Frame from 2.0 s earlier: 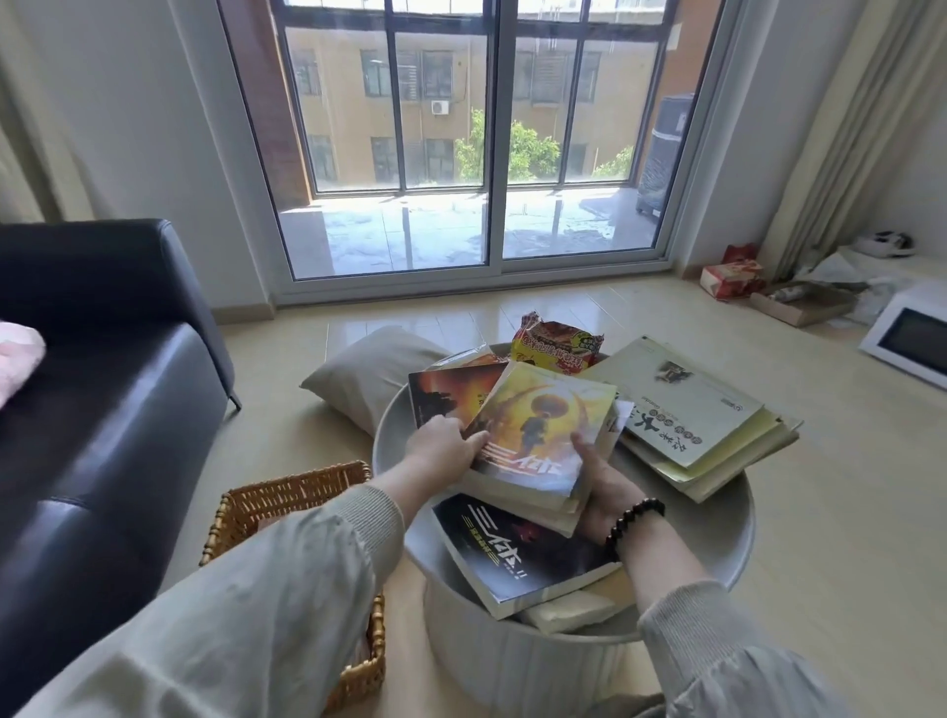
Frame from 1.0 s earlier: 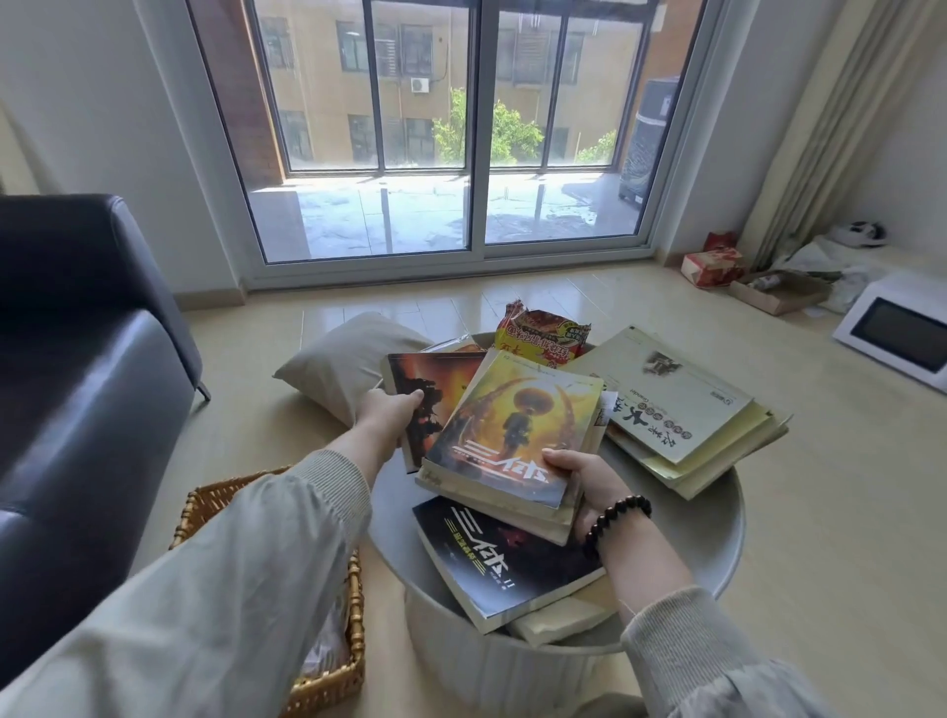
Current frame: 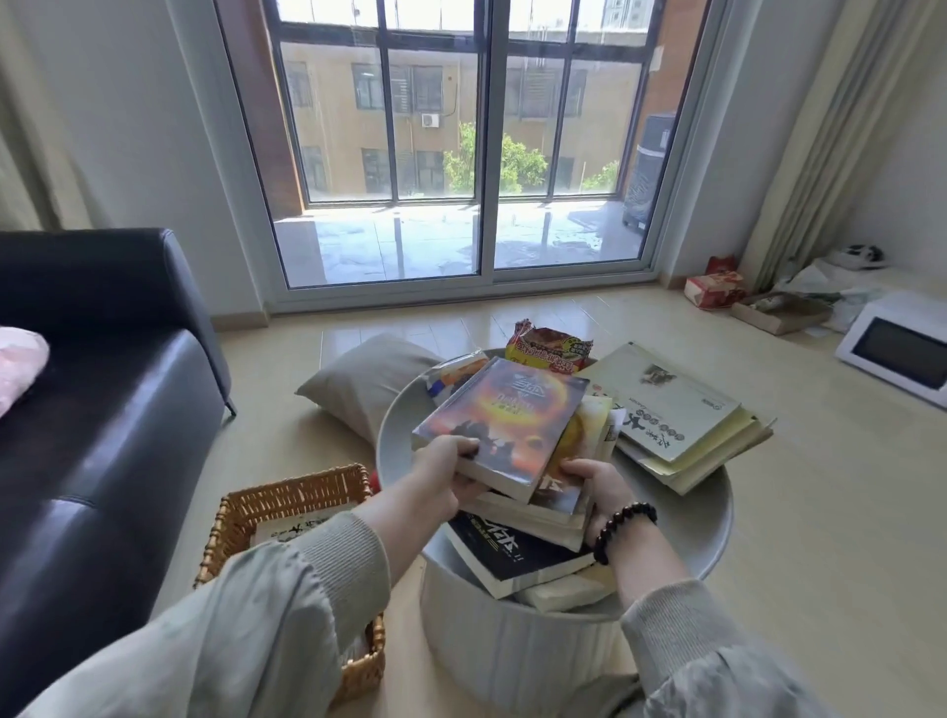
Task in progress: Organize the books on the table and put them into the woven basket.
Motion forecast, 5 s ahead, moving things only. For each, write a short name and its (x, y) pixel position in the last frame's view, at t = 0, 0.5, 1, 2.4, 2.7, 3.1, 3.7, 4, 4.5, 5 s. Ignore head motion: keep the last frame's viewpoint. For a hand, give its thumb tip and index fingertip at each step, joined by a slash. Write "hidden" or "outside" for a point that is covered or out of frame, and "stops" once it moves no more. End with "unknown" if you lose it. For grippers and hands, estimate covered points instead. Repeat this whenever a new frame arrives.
dark book with red-orange eclipse cover: (503, 419) (507, 422) (492, 392) (481, 409) (480, 399) (409, 359) (258, 447) (276, 513) (303, 545) (297, 521)
small book stack with yellow illustrated cover: (562, 468) (571, 467) (571, 405) (493, 333) (490, 322) (453, 271) (295, 380) (260, 453) (264, 550) (263, 574)
left hand: (480, 448)/(478, 443) (468, 410)/(451, 438) (470, 415)/(478, 411) (457, 431)/(434, 355) (454, 422)/(433, 368) (389, 393)/(373, 361) (249, 474)/(260, 462) (274, 543)/(277, 535) (304, 557)/(307, 575) (307, 549)/(321, 557)
right hand: (556, 468)/(542, 467) (550, 445)/(554, 471) (551, 408)/(544, 400) (492, 442)/(513, 396) (502, 431)/(516, 381) (435, 378)/(455, 351) (274, 439)/(302, 409) (288, 500)/(304, 476) (312, 519)/(313, 506) (306, 501)/(304, 489)

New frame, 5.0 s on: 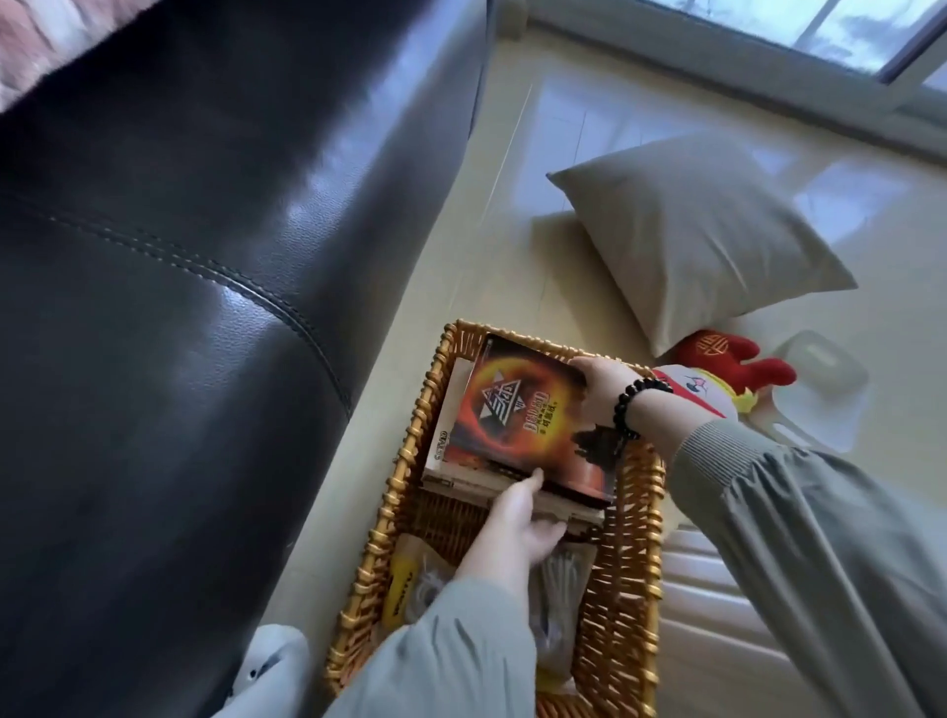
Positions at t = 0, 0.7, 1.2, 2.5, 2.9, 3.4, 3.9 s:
dark book with red-orange eclipse cover: (540, 420) (545, 414) (552, 409) (622, 500) stops
small book stack with yellow illustrated cover: (456, 438) (460, 429) (462, 420) hidden hidden hidden outside
left hand: (546, 476)/(554, 487) (498, 478)/(515, 473) (514, 470)/(510, 470) unknown
right hand: (572, 405)/(564, 375) (578, 470)/(565, 406) (558, 480)/(574, 410) unknown

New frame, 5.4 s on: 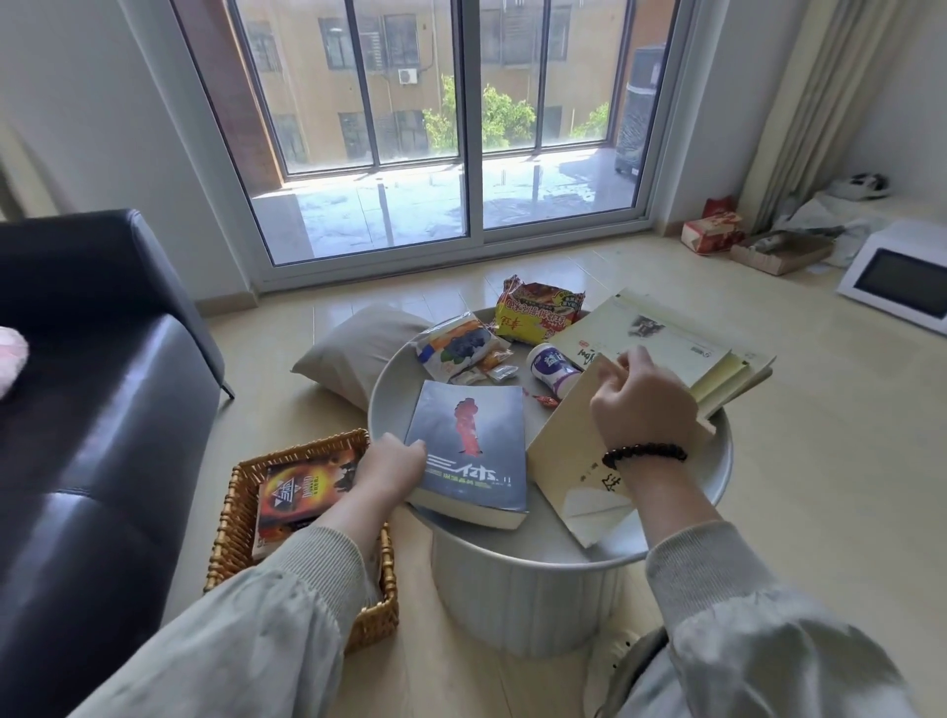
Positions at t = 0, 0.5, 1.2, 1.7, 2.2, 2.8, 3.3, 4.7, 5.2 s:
dark book with red figure on cover: (469, 444) (485, 442) (496, 507) stops
beige book with calligraphy and torn corner: (589, 452) (581, 384) (568, 369) (524, 344) (552, 329) (492, 418) (491, 439) (491, 460) (491, 460)
left hand: (417, 439)/(404, 455) (492, 405)/(476, 343) (524, 396)/(521, 389) (486, 383)/(487, 367) (501, 366)/(498, 363) (479, 448)/(459, 449) (483, 452)/(447, 446) (624, 355)/(619, 371) (625, 361)/(627, 382)
right hand: (620, 372)/(620, 372) (637, 325)/(648, 327) (617, 304)/(625, 299) (544, 363)/(543, 366) (555, 397)/(527, 355) (526, 441)/(535, 457) (523, 458)/(550, 473) (684, 369)/(740, 338) (700, 361)/(732, 361)

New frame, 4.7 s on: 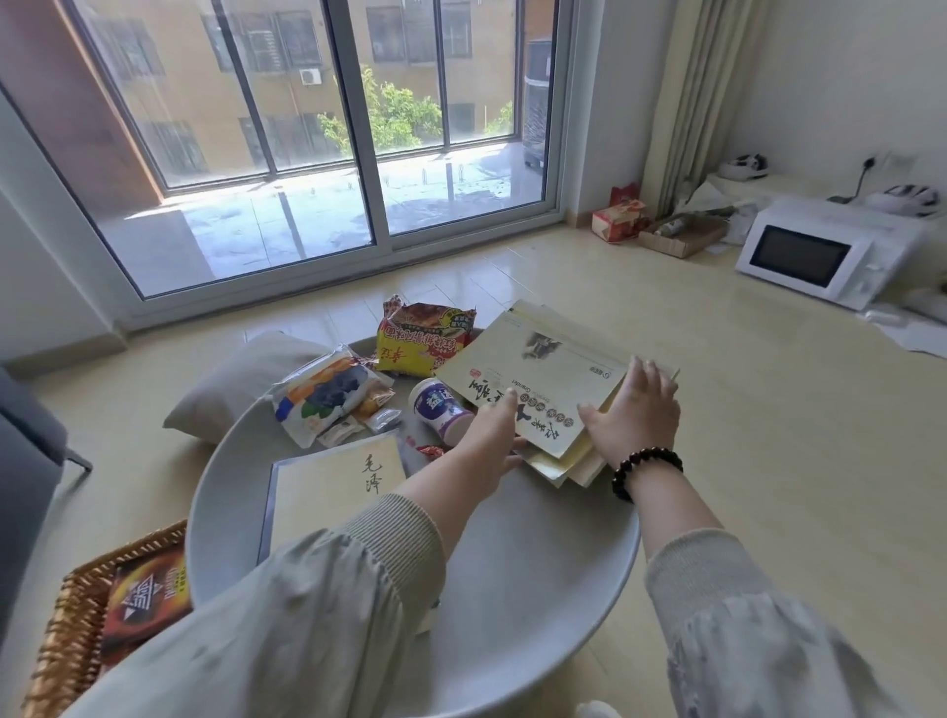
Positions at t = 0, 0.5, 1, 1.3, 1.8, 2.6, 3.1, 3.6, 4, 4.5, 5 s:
beige book with calligraphy and torn corner: (340, 500) (340, 500) (340, 500) (340, 500) (340, 500) (340, 500) (340, 500) (361, 546) (439, 462) (414, 396) (346, 514)
pale green books with Chinese title: (536, 376) (538, 383) (529, 356) (490, 365) (491, 289) (260, 411) (286, 422) (226, 453) (260, 485) (360, 520) (355, 605)
left hand: (513, 389)/(514, 405) (513, 398)/(522, 418) (502, 410)/(486, 364) (453, 363)/(434, 275) (445, 329)/(443, 312) (264, 444)/(249, 423) (259, 478)/(242, 466) (203, 474)/(190, 471) (212, 507)/(216, 496) (312, 526)/(294, 527) (289, 507)/(261, 534)
right hand: (583, 396)/(639, 353) (598, 385)/(634, 379) (612, 344)/(599, 323) (553, 335)/(521, 305) (512, 302)/(578, 167) (355, 438)/(339, 422) (363, 497)/(359, 482) (391, 552)/(431, 551) (483, 460)/(497, 462) (471, 424)/(463, 441) (385, 518)/(424, 509)

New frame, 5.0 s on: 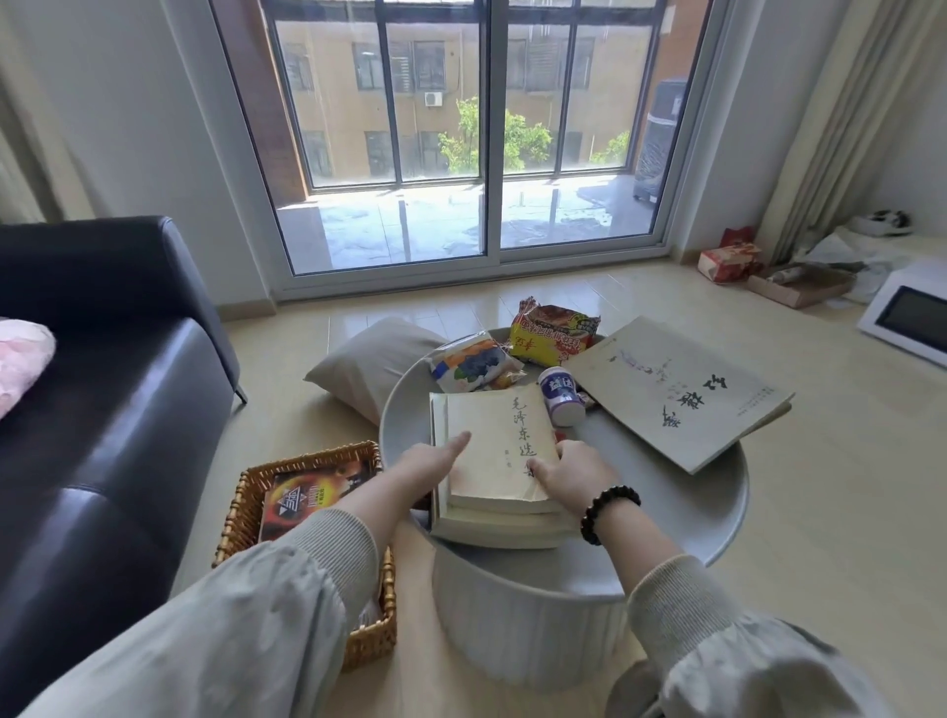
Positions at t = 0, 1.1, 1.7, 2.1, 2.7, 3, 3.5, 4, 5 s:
dark book with red figure on cover: (496, 537) hidden (600, 427) (602, 437) (688, 380) (661, 381) (624, 393) (605, 437) (595, 448)
beige book with calligraphy and torn corner: (500, 447) (511, 449) (499, 443) (500, 447) (508, 469) (507, 476) (506, 482) (495, 485) (490, 447)
pale green books with Chinese title: (496, 518) (521, 380) (517, 352) (523, 353) (521, 380) (581, 486) (579, 513) stops
left hand: (468, 430)/(432, 451) (503, 462)/(472, 402) (484, 433)/(470, 397) (488, 435)/(473, 399) (491, 445)/(484, 444) (483, 460)/(445, 450) (487, 471)/(450, 458) (490, 470)/(458, 404) (475, 406)/(454, 388)
right hand: (529, 457)/(554, 461) (534, 468)/(557, 411) (559, 445)/(559, 411) (577, 449)/(574, 428) (723, 370)/(720, 404) (707, 366)/(695, 392) (665, 381)/(651, 406) (644, 416)/(634, 434) (632, 423)/(626, 442)

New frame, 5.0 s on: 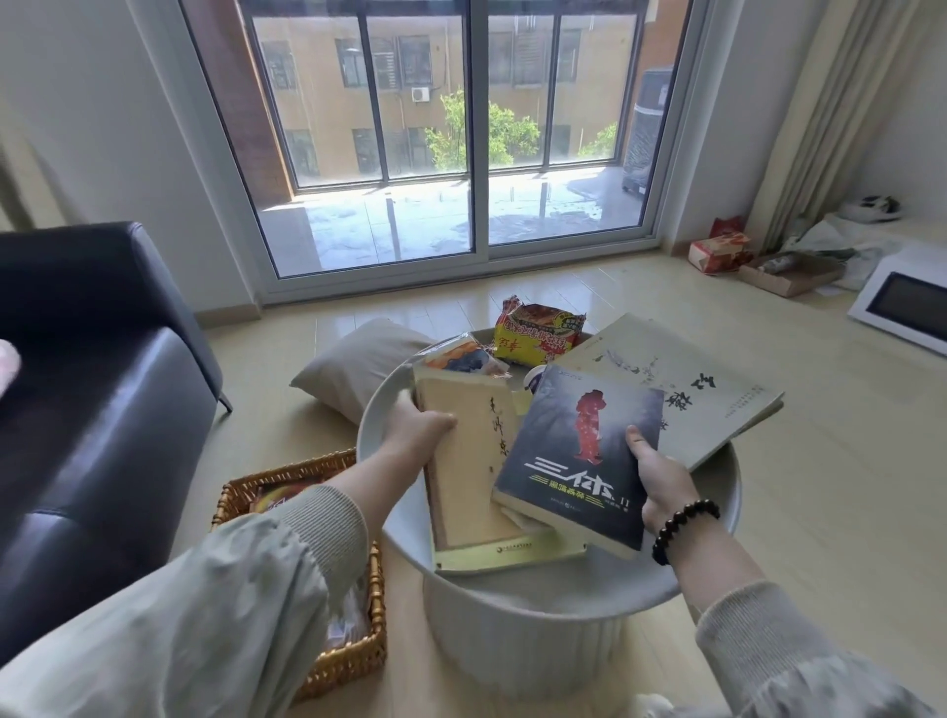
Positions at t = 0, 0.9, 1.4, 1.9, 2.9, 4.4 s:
dark book with red figure on cover: (582, 453) (534, 544) (534, 552) (585, 491) (512, 358) (253, 520)
beige book with calligraphy and torn corner: (471, 456) (490, 458) (498, 471) (504, 462) (508, 446) (223, 441)
pale green books with Chinese title: (503, 552) (503, 552) (443, 553) (473, 360) (506, 324) (113, 469)
left hand: (453, 414)/(432, 395) (447, 419)/(452, 424) (464, 441)/(430, 448) (480, 440)/(443, 428) (493, 458)/(454, 396) (204, 438)/(219, 449)
right hand: (618, 427)/(613, 446) (585, 408)/(551, 451) (522, 425)/(556, 464) (542, 463)/(530, 440) (554, 482)/(549, 421) (261, 409)/(301, 416)

